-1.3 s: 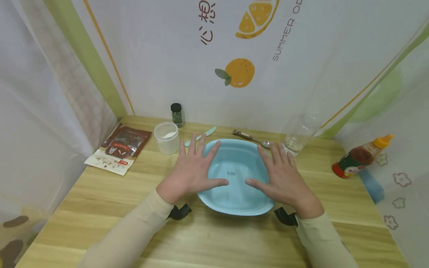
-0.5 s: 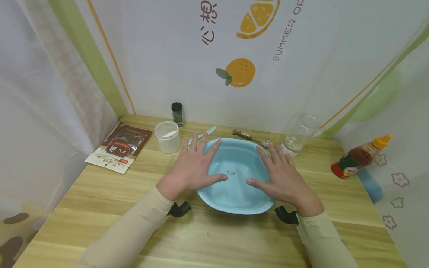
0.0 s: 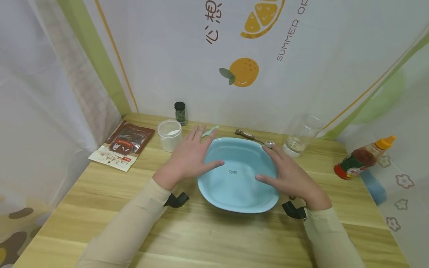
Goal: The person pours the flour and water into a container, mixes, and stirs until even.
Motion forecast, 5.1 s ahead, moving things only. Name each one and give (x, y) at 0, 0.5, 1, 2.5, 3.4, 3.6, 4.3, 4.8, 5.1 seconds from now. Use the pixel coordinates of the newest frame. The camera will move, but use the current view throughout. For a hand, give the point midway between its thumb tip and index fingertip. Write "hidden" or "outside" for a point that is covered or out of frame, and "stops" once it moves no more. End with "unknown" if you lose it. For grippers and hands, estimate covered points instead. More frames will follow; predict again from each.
small translucent plastic jar of flour: (170, 135) (170, 135) (170, 135) (175, 135) (190, 128) (198, 126) (227, 135) (234, 140) (236, 142)
left hand: (220, 145) (197, 127) (180, 120) (171, 133) (184, 127) (190, 126) (212, 138) (218, 142) (222, 144)
right hand: (260, 161) (265, 163) (267, 164) (268, 169) stops

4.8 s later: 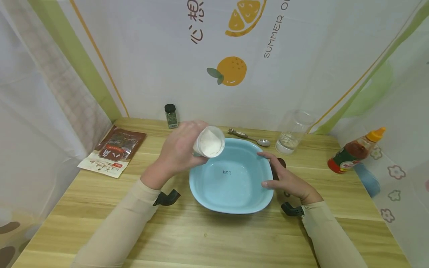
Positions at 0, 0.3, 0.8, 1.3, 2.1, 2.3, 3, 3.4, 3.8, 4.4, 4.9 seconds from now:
small translucent plastic jar of flour: (208, 142) (212, 145) (216, 147) (219, 148) stops
left hand: (207, 143) (211, 144) (216, 146) (219, 146) (222, 147) stops

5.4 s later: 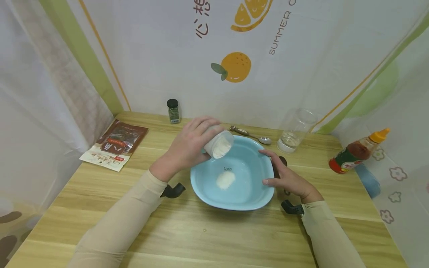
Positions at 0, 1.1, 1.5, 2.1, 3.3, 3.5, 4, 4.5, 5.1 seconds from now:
small translucent plastic jar of flour: (218, 144) (196, 129) (186, 124) (171, 128) (165, 133) stops
left hand: (218, 142) (197, 130) (188, 126) (173, 124) (164, 129) (163, 128) (161, 117) (166, 113) (196, 131)

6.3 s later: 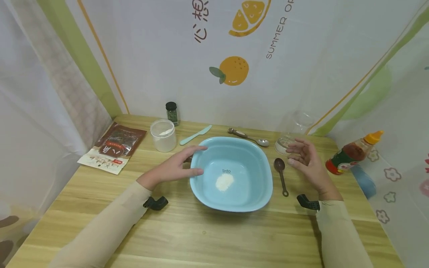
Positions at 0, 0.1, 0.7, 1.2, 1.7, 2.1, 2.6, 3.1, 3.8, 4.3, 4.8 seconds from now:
tall clear drinking glass: (294, 132) (294, 132) (294, 132) (294, 132) (294, 133) (294, 133) (293, 133) (294, 134) (291, 137) (281, 142) (275, 145)
right hand: (293, 150) (297, 148) (307, 137) (300, 132) (295, 131) (293, 131) (292, 130) (293, 131) (289, 136) (281, 142) (280, 145)

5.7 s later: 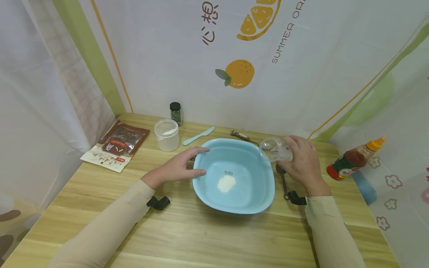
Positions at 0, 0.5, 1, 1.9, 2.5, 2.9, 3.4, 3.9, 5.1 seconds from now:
tall clear drinking glass: (277, 150) (277, 150) (277, 150) (277, 150) (276, 150) (276, 149) (276, 150) (277, 150) (285, 144)

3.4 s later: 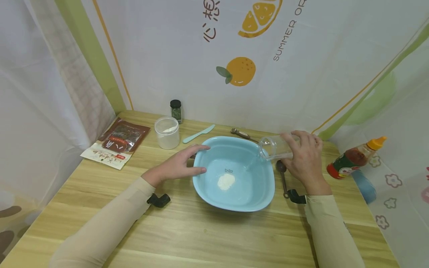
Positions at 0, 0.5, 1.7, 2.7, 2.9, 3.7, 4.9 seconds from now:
tall clear drinking glass: (277, 148) (277, 148) (286, 143) (299, 136) (298, 134) (293, 132) (293, 133)
right hand: (282, 145) (282, 145) (288, 143) (297, 132) (296, 129) (291, 130) (294, 139)

